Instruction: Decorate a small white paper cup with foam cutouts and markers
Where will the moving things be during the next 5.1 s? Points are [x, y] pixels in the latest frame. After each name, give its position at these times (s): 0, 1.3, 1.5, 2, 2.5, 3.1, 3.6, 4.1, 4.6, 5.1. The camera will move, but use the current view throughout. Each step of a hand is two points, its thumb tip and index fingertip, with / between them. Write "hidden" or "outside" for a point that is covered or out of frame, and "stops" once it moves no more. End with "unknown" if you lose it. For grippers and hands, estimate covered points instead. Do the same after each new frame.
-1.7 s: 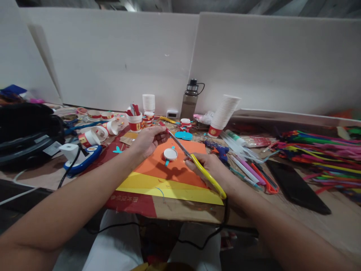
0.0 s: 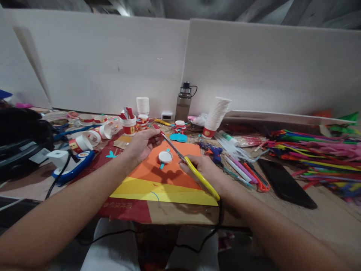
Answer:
scissors with yellow and red handles: [186, 160] [193, 154] [195, 156] [198, 182] [198, 182] [198, 182] [198, 182] [193, 161] [189, 149] [185, 153]
small red paper strip: [160, 133] [156, 133] [161, 135] [169, 145] [172, 151] [177, 148] [175, 147] [167, 141] [163, 136] [162, 136]
left hand: [159, 131]/[158, 131] [156, 131]/[156, 132] [164, 139]/[162, 142] [171, 150]/[168, 152] [171, 159]/[171, 159] [179, 151]/[177, 154] [176, 150]/[172, 155] [169, 143]/[166, 147] [164, 137]/[161, 139] [163, 137]/[159, 138]
right hand: [179, 164]/[183, 172] [191, 160]/[194, 163] [198, 161]/[199, 158] [177, 147]/[180, 141] [175, 150]/[175, 155] [177, 147]/[178, 152] [179, 144]/[180, 149] [198, 167]/[197, 165] [191, 158]/[182, 143] [185, 161]/[181, 160]

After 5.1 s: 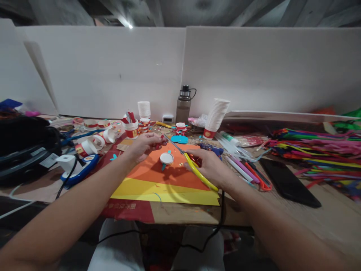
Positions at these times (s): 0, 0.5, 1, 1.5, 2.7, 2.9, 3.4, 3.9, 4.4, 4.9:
scissors with yellow and red handles: [186, 154] [185, 156] [185, 157] [187, 156] [193, 157] stops
small cut-down paper cup with blue tabs: [166, 159] [166, 159] [166, 159] [166, 159] [166, 159] [166, 159] [167, 160] [167, 150] [171, 149] [168, 146]
small red paper strip: [163, 139] [161, 139] [162, 139] [163, 141] [167, 141] [169, 144] hidden hidden hidden [178, 166]
left hand: [163, 140]/[160, 141] [163, 142]/[160, 143] [163, 142]/[160, 143] [163, 141]/[160, 144] [171, 144]/[168, 147] [171, 144]/[170, 146] [166, 157]/[161, 159] [165, 146]/[164, 149] [173, 149]/[171, 149] [170, 146]/[167, 143]
right hand: [185, 163]/[182, 162] [186, 165]/[179, 158] [186, 165]/[179, 161] [188, 163]/[186, 166] [167, 149]/[166, 151] [170, 151]/[171, 154] [182, 174]/[181, 176] [173, 149]/[174, 155] [181, 145]/[179, 146] [210, 155]/[216, 157]

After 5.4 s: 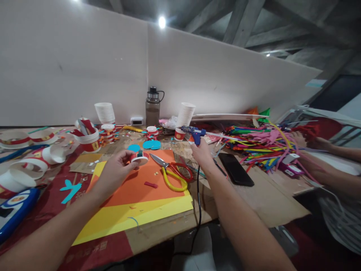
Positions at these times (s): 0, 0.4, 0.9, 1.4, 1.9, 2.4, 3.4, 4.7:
small cut-down paper cup with blue tabs: [139, 160] [134, 154] [138, 154] [142, 152] [142, 152] [141, 153] [130, 142] [133, 146]
blue hot glue gun: [196, 134] [186, 134] [183, 136] [176, 137] [175, 138] [175, 138] [181, 135] [170, 141]
left hand: [142, 159]/[137, 157] [134, 156]/[133, 152] [138, 153]/[135, 154] [143, 150]/[140, 153] [143, 149]/[140, 152] [142, 151]/[137, 155] [132, 144]/[130, 140] [130, 150]/[134, 149]
right hand: [190, 144]/[191, 142] [180, 145]/[183, 136] [178, 145]/[179, 138] [173, 146]/[174, 140] [174, 148]/[174, 145] [174, 148]/[174, 145] [175, 145]/[174, 140] [167, 152]/[166, 153]

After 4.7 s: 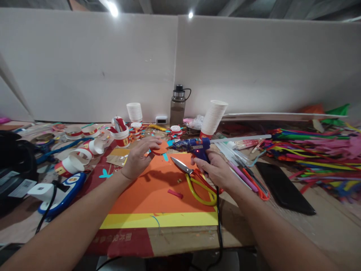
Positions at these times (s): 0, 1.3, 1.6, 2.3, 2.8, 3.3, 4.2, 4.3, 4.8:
small cut-down paper cup with blue tabs: [159, 148] [158, 144] [156, 144] [157, 148] [159, 150] [158, 149] [158, 151] [159, 153] [169, 163]
blue hot glue gun: [197, 146] [211, 142] [215, 147] [214, 156] stops
small red paper strip: [175, 193] [175, 193] [175, 193] [175, 193] [174, 192] [173, 180] [176, 192] stops
left hand: [155, 151]/[159, 150] [157, 147]/[156, 144] [159, 148]/[152, 141] [161, 152]/[155, 146] [161, 153]/[157, 148] [161, 153]/[156, 147] [161, 153]/[157, 147] [161, 156]/[157, 150] [166, 166]/[166, 163]
right hand: [194, 158]/[192, 158] [205, 151]/[203, 152] [212, 151]/[216, 157] [175, 192]/[175, 194] [177, 185]/[177, 190] [174, 181]/[174, 179] [178, 163]/[180, 162] [183, 153]/[183, 154] [185, 162]/[179, 159]

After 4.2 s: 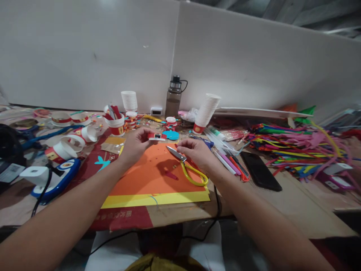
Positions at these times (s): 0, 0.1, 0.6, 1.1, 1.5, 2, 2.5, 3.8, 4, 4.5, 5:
small cut-down paper cup with blue tabs: [157, 138] [158, 139] [168, 148] stops
left hand: [159, 140]/[155, 135] [160, 142]/[156, 137] [164, 151]/[165, 148] [162, 151]/[166, 150] [161, 152]/[167, 151] [160, 152]/[168, 151] [161, 151]/[166, 148] [168, 151]/[164, 146] stops
right hand: [175, 148]/[177, 148] [180, 139]/[180, 140] [182, 147]/[177, 145] [181, 147]/[179, 151] [180, 149]/[177, 151] [179, 151]/[175, 152] [176, 154]/[172, 147] [175, 150]/[174, 146] [175, 150]/[174, 147] [176, 153]/[176, 142] [176, 157]/[172, 149]

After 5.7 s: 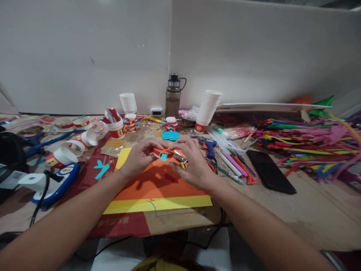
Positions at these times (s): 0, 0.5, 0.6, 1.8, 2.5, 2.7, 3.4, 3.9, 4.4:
small cut-down paper cup with blue tabs: [164, 154] [162, 149] [162, 149] [150, 140] [152, 138] stops
blue hot glue gun: [209, 145] [209, 145] [209, 145] [208, 144] [213, 137] [219, 124] [190, 139] [188, 141] [187, 141]
left hand: [165, 155]/[162, 150] [164, 148]/[159, 143] [163, 148]/[159, 143] [152, 138]/[150, 135] [150, 142]/[153, 134] [148, 142]/[151, 136] [146, 142]/[152, 141] stops
right hand: [171, 162]/[169, 149] [174, 153]/[180, 138] [174, 153]/[179, 138] [205, 146]/[214, 144] [209, 145]/[209, 146] [213, 138]/[213, 135] [183, 152]/[181, 141] [181, 153]/[180, 138] [181, 154]/[180, 141]

